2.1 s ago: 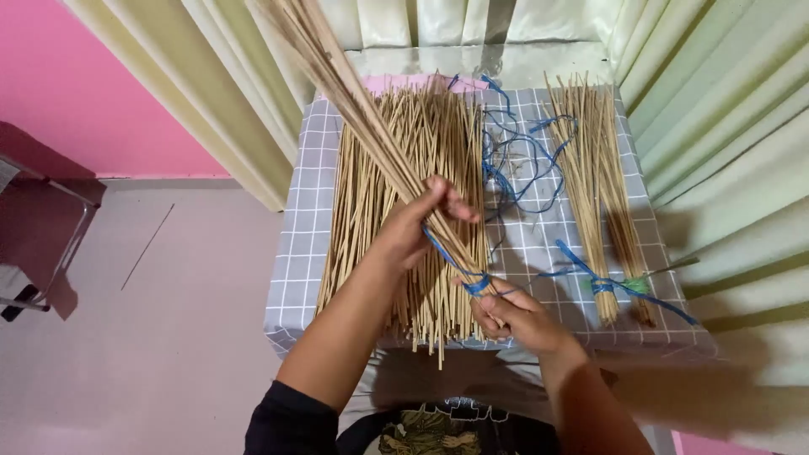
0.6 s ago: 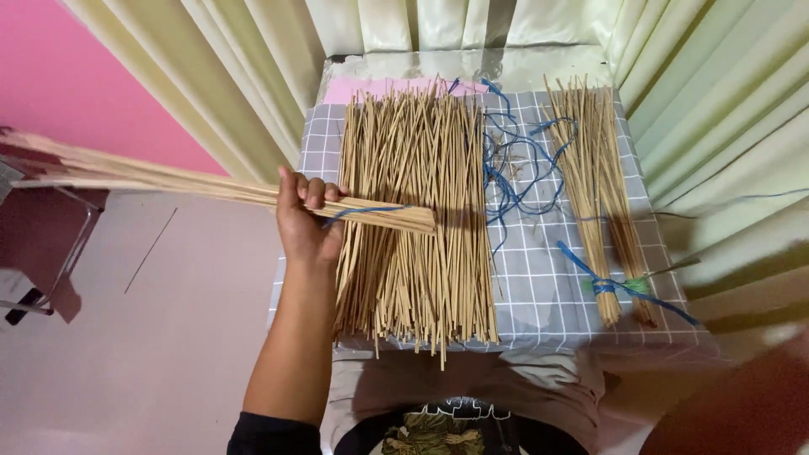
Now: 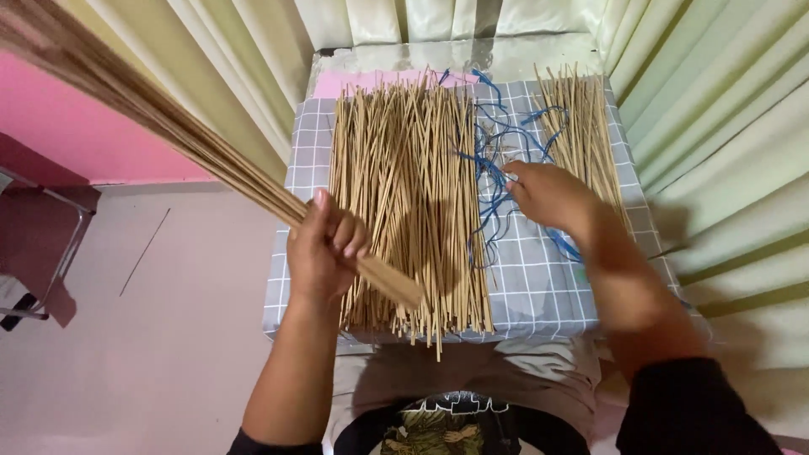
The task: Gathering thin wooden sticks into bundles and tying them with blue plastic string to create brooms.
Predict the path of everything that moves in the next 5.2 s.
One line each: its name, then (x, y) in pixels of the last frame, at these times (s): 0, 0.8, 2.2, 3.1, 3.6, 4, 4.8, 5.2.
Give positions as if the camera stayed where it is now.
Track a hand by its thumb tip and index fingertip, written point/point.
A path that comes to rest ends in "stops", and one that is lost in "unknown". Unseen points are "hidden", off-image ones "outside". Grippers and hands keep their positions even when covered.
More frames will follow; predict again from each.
bundle of thin wooden sticks: (202, 149) (230, 199) (450, 169) (502, 163) (545, 168) (520, 175) (485, 170) (541, 164)
left hand: (312, 194)/(323, 237) (290, 240)/(292, 271) (471, 228)/(463, 215) (388, 231)/(406, 239) (385, 260)/(371, 224) (392, 257)/(381, 230) (417, 244)/(432, 255) (374, 242)/(372, 232)
right hand: (512, 189)/(503, 175) (527, 178)/(520, 180) (452, 291)/(453, 303) (483, 267)/(474, 283) (513, 266)/(508, 274) (496, 273)/(491, 270) (460, 281)/(460, 281) (498, 265)/(500, 263)

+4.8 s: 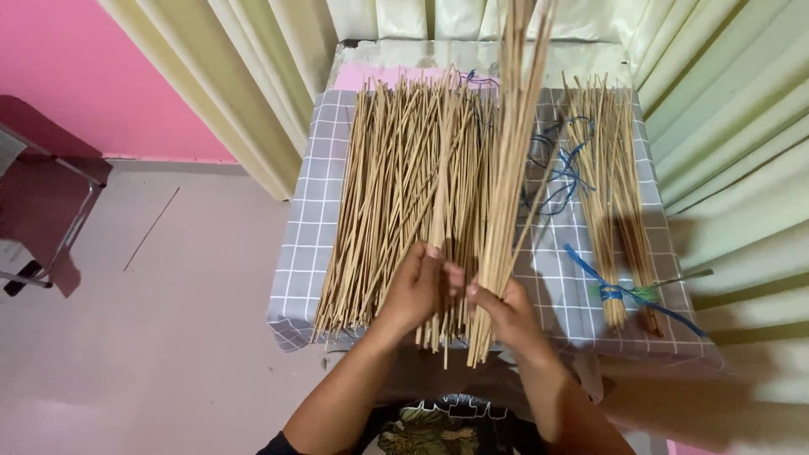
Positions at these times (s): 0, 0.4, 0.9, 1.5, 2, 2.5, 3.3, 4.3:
bundle of thin wooden sticks: (506, 177) (565, 176) (526, 185) (468, 198) (524, 181) (507, 166) (524, 173) (547, 178)
left hand: (432, 248)/(446, 260) (387, 242)/(385, 232) (415, 252)/(409, 240) (436, 279)/(441, 278) (401, 251)/(400, 240) (453, 299)/(463, 274) (415, 260)/(411, 239) (401, 260)/(394, 248)
right hand: (471, 288)/(471, 289) (512, 275)/(513, 273) (488, 287)/(489, 288) (457, 318)/(455, 311) (477, 302)/(480, 281) (454, 283)/(455, 292) (487, 274)/(483, 284) (496, 275)/(491, 259)

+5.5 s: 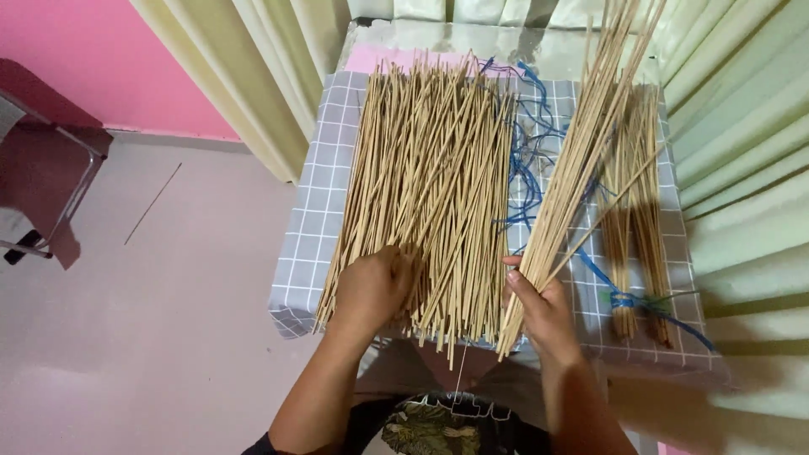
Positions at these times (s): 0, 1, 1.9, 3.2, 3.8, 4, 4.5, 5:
bundle of thin wooden sticks: (571, 171) (528, 177) (514, 183) (514, 182) (544, 191) (532, 183) (573, 194) (568, 193)
left hand: (411, 267)/(403, 266) (434, 287)/(440, 284) (477, 321)/(474, 321) (454, 302)/(460, 307) (482, 317)/(478, 315) (477, 321)/(474, 328) (428, 281)/(427, 285) (432, 278)/(411, 282)
right hand: (512, 273)/(506, 261) (500, 271)/(487, 257) (474, 281)/(469, 278) (487, 275)/(475, 271) (484, 277)/(476, 268) (478, 281)/(470, 267) (517, 277)/(507, 268) (511, 282)/(501, 274)

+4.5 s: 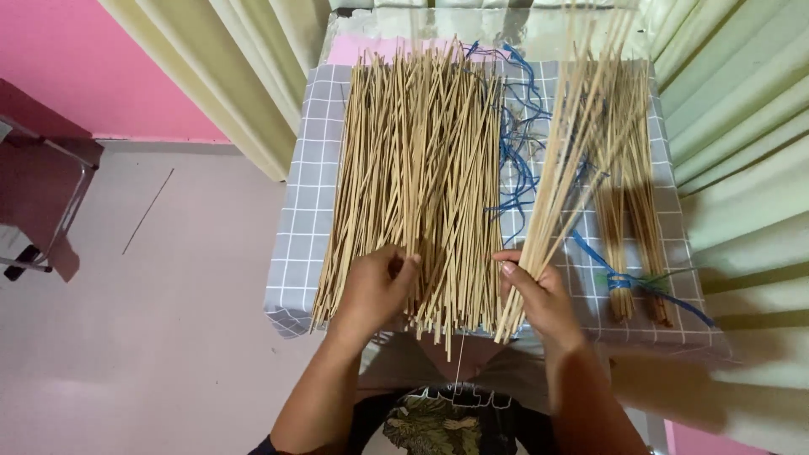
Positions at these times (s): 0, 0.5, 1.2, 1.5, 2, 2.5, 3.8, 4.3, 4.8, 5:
bundle of thin wooden sticks: (561, 177) (556, 176) (559, 173) (560, 178) (510, 163) (610, 171) (509, 169) (549, 185) (592, 164) (561, 174)
left hand: (418, 274)/(418, 279) (421, 271)/(402, 276) (415, 275)/(416, 276) (414, 268)/(401, 266) (475, 314)/(474, 330) (398, 267)/(393, 275) (470, 318)/(470, 313) (457, 284)/(471, 284) (367, 267)/(365, 246) (393, 276)/(386, 260)
right hand: (509, 265)/(499, 256) (504, 270)/(493, 263) (510, 265)/(496, 256) (511, 268)/(498, 263) (471, 276)/(457, 265) (531, 263)/(518, 256) (474, 251)/(453, 254) (497, 254)/(468, 238) (541, 268)/(539, 256) (523, 275)/(517, 253)

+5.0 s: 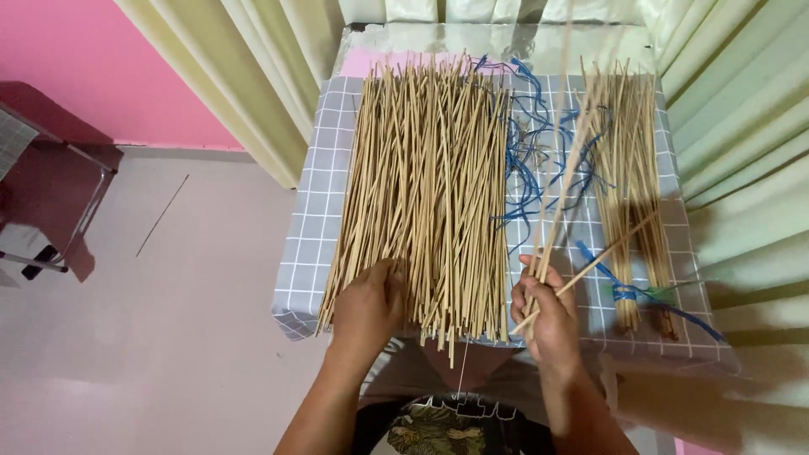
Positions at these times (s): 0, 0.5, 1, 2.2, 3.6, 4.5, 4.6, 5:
bundle of thin wooden sticks: (566, 183) (505, 194) (521, 176) hidden hidden hidden hidden hidden
left hand: (399, 280)/(393, 264) (462, 316)/(467, 309) (369, 263)/(368, 265) (360, 225)/(340, 222) (325, 234)/(331, 227) (335, 237)/(338, 232) stops
right hand: (528, 282)/(523, 260) (469, 284)/(467, 266) (515, 264)/(499, 252) (474, 233)/(486, 193) (515, 375)/(504, 326) (467, 411)/(441, 394) (465, 400)/(441, 386) (469, 378)/(447, 349)

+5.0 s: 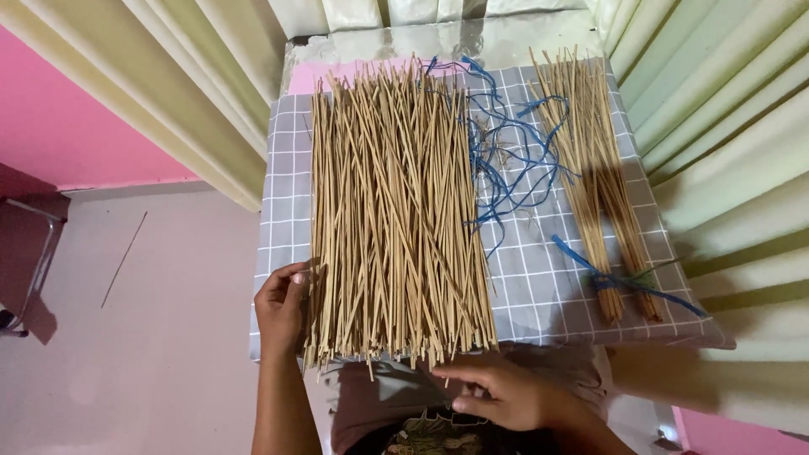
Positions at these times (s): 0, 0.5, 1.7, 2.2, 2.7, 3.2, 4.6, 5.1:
bundle of thin wooden sticks: (578, 190) (578, 190) (562, 180) (629, 116) (507, 138) (437, 156) (435, 166) (516, 165)
blue plastic string: (604, 281) (604, 281) (586, 277) (656, 262) (527, 260) (483, 290) (493, 316) (556, 327)
left hand: (300, 274)/(304, 268) (299, 276)/(304, 268) (299, 281)/(302, 272) (295, 281)/(299, 274) (424, 343)/(424, 319) (465, 310)/(469, 299) (456, 304)/(439, 273) (341, 299)/(353, 279)
right hand: (457, 404)/(431, 375) (462, 370)/(452, 366) (579, 290)/(584, 253) (642, 268)/(664, 237) (543, 266)/(558, 224) (471, 317)/(500, 257) (492, 344)/(519, 286) (557, 353)/(571, 293)

